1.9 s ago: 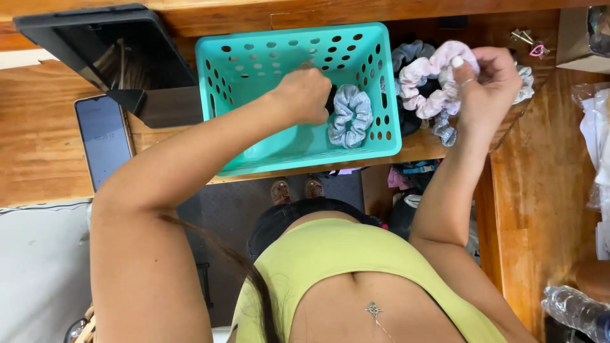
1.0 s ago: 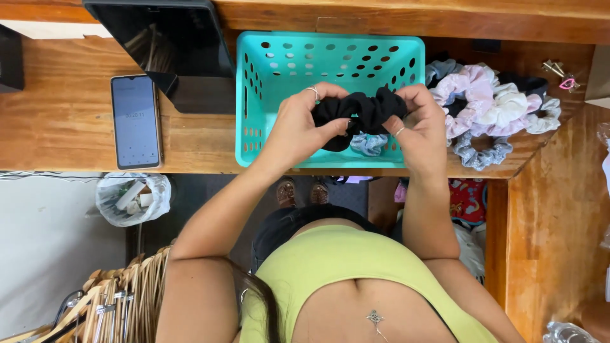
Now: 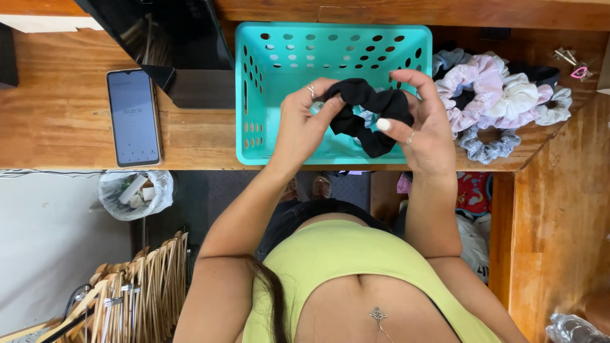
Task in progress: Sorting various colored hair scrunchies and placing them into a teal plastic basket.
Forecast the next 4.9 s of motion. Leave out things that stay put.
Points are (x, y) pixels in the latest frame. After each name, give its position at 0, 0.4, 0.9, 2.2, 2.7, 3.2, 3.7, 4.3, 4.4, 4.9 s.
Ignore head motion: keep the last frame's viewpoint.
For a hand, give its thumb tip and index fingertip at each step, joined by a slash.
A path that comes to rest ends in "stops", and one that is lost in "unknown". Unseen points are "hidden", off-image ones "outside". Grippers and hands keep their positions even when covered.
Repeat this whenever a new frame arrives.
black scrunchie: (368, 115) (365, 115) (361, 99) (368, 123) (374, 123) (511, 82) (499, 77) stops
light blue floral scrunchie: (368, 118) (368, 118) (368, 118) (368, 118) (368, 118) (368, 118) (368, 118) (362, 126) (352, 121) (345, 118)
left hand: (344, 96)/(353, 91) (346, 128)/(340, 93) (364, 123)/(358, 103) (356, 121)/(357, 102) (346, 129)/(344, 121) (341, 140)/(334, 134) (298, 133)/(318, 123) (344, 145)/(337, 111) (350, 153)/(344, 103) (348, 113)/(338, 93)
right hand: (379, 122)/(396, 76) (389, 103)/(406, 80) (394, 100)/(410, 77) (384, 118)/(402, 90) (380, 121)/(398, 101) (533, 68)/(557, 74) (463, 89)/(452, 89) (387, 127)/(381, 129) (377, 124)/(373, 121) (368, 128)/(377, 93)

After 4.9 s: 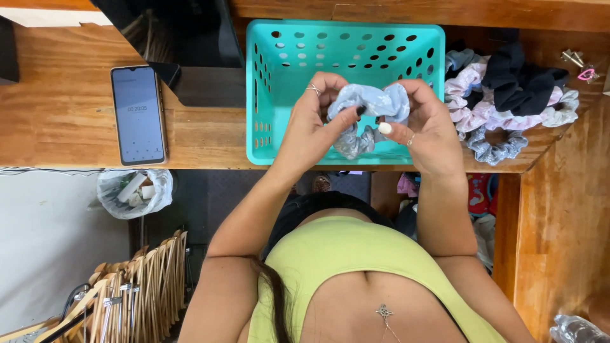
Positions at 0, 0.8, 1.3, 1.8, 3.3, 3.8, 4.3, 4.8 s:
light blue floral scrunchie: (366, 114) (382, 100) (373, 108) (383, 106) (565, 76) (545, 73) stops
left hand: (361, 111)/(351, 90) (315, 99)/(322, 88) (349, 111)/(355, 100) (376, 134)/(363, 74) (324, 133)/(336, 132) (326, 134)/(331, 129) (361, 161)/(357, 154) (358, 163)/(342, 157)
right hand: (380, 126)/(389, 91) (438, 92)/(447, 90) (414, 109)/(429, 75) (387, 111)/(392, 98) (602, 80)/outside (541, 97)/(560, 79) (497, 101)/(517, 82) (524, 105)/(541, 88)

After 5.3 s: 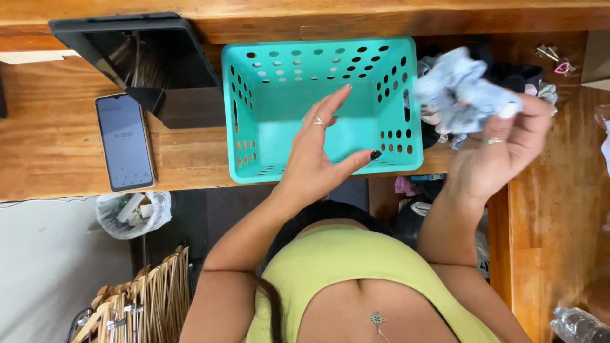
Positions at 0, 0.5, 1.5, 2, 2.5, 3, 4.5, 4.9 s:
black scrunchie: (510, 76) (510, 76) (510, 76) (510, 76) (514, 93) (369, 139) (328, 92) (331, 90)
light blue floral scrunchie: (462, 91) (374, 124) (288, 86) (288, 88) (273, 93) stops
left hand: (372, 151)/(350, 87) (338, 127)/(315, 100) (261, 98)/(276, 94) (268, 105)/(272, 106) (348, 146)/(345, 99) (357, 138)/(355, 97) (301, 94)/(308, 95) (306, 107)/(313, 103)
right hand: (503, 114)/(509, 105) (437, 110)/(438, 108) (519, 96)/(527, 95) (474, 104)/(483, 86) (530, 100)/(537, 104) (422, 142)/(408, 106) (476, 96)/(485, 97) (421, 121)/(445, 99)

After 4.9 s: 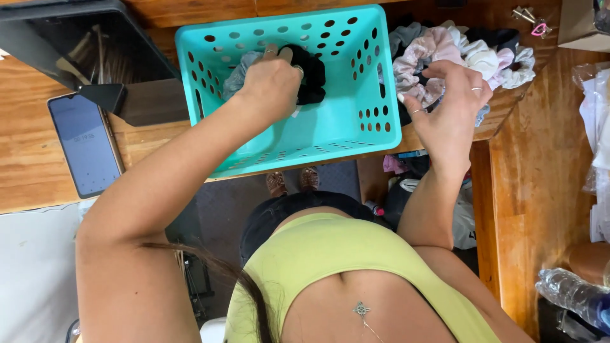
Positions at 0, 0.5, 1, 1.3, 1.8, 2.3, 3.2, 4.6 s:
pink patterned scrunchie: (424, 65) (436, 65) (346, 135) (330, 130) (319, 124) (302, 131) (273, 129) (236, 131)
black scrunchie: (307, 74) (281, 86) stops
white scrunchie: (481, 59) (481, 59) (481, 59) (481, 59) (481, 59) (481, 59) (481, 59) (341, 115)
left hand: (283, 94)/(290, 89) (301, 158)/(300, 101) (336, 126)/(324, 60) (339, 115)/(334, 101) (298, 111)/(300, 86) (280, 110)/(275, 85) (252, 133)/(282, 110) (325, 133)/(300, 79)
right hand: (403, 100)/(426, 75) (434, 84)/(441, 68) (391, 115)/(379, 94) (359, 129)/(374, 74) (370, 104)/(379, 88) (366, 95)/(372, 87) (388, 99)/(400, 85) (378, 116)/(379, 105)

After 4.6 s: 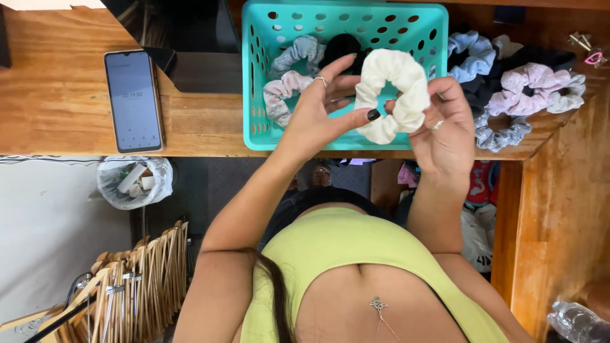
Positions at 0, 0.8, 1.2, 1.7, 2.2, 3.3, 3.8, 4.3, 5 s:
white scrunchie: (392, 96) (381, 99) (367, 97) (355, 112) (353, 111) (358, 117) stops
light blue floral scrunchie: (470, 55) (470, 55) (470, 55) (470, 55) (470, 55) (473, 54) (410, 99) (399, 94) (379, 80)
left hand: (370, 113)/(353, 58) (357, 100)/(364, 80) (342, 99)/(340, 75) (347, 115)/(340, 112) (378, 142)/(332, 142) (348, 161)/(331, 171) (384, 137)/(360, 68) (351, 109)/(336, 79) (340, 99)/(352, 90)
right hand: (427, 104)/(428, 95) (425, 83)/(429, 72) (395, 91)/(411, 79) (374, 105)/(368, 103) (377, 105)/(366, 91) (479, 69)/(484, 54) (446, 105)/(445, 90) (454, 86)/(454, 84) (422, 85)/(418, 65)

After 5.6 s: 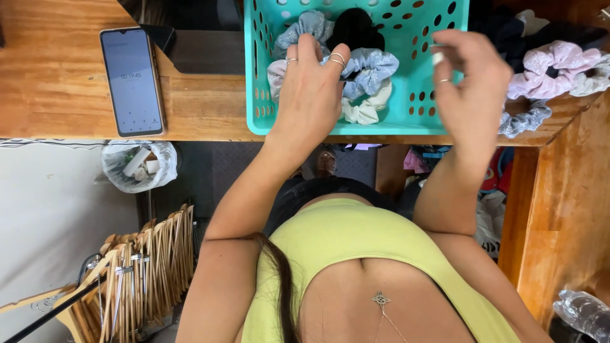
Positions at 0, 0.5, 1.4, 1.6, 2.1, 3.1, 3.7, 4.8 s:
black scrunchie: (507, 65) (507, 65) (557, 67) (444, 101) (413, 105) (394, 84) (415, 75) (415, 79)
left hand: (326, 79)/(340, 55) (344, 92)/(321, 103) (376, 99)/(360, 59) (398, 117)/(388, 51) (388, 97)/(392, 91) (357, 94)/(342, 32) (369, 105)/(362, 53) (349, 102)/(354, 77)
right hand: (449, 62)/(435, 35) (512, 89)/(504, 73) (587, 85)/(602, 80) (467, 101)/(476, 89) (417, 116)/(434, 82) (423, 106)/(442, 73) (451, 57)/(455, 48) (483, 79)/(483, 58)

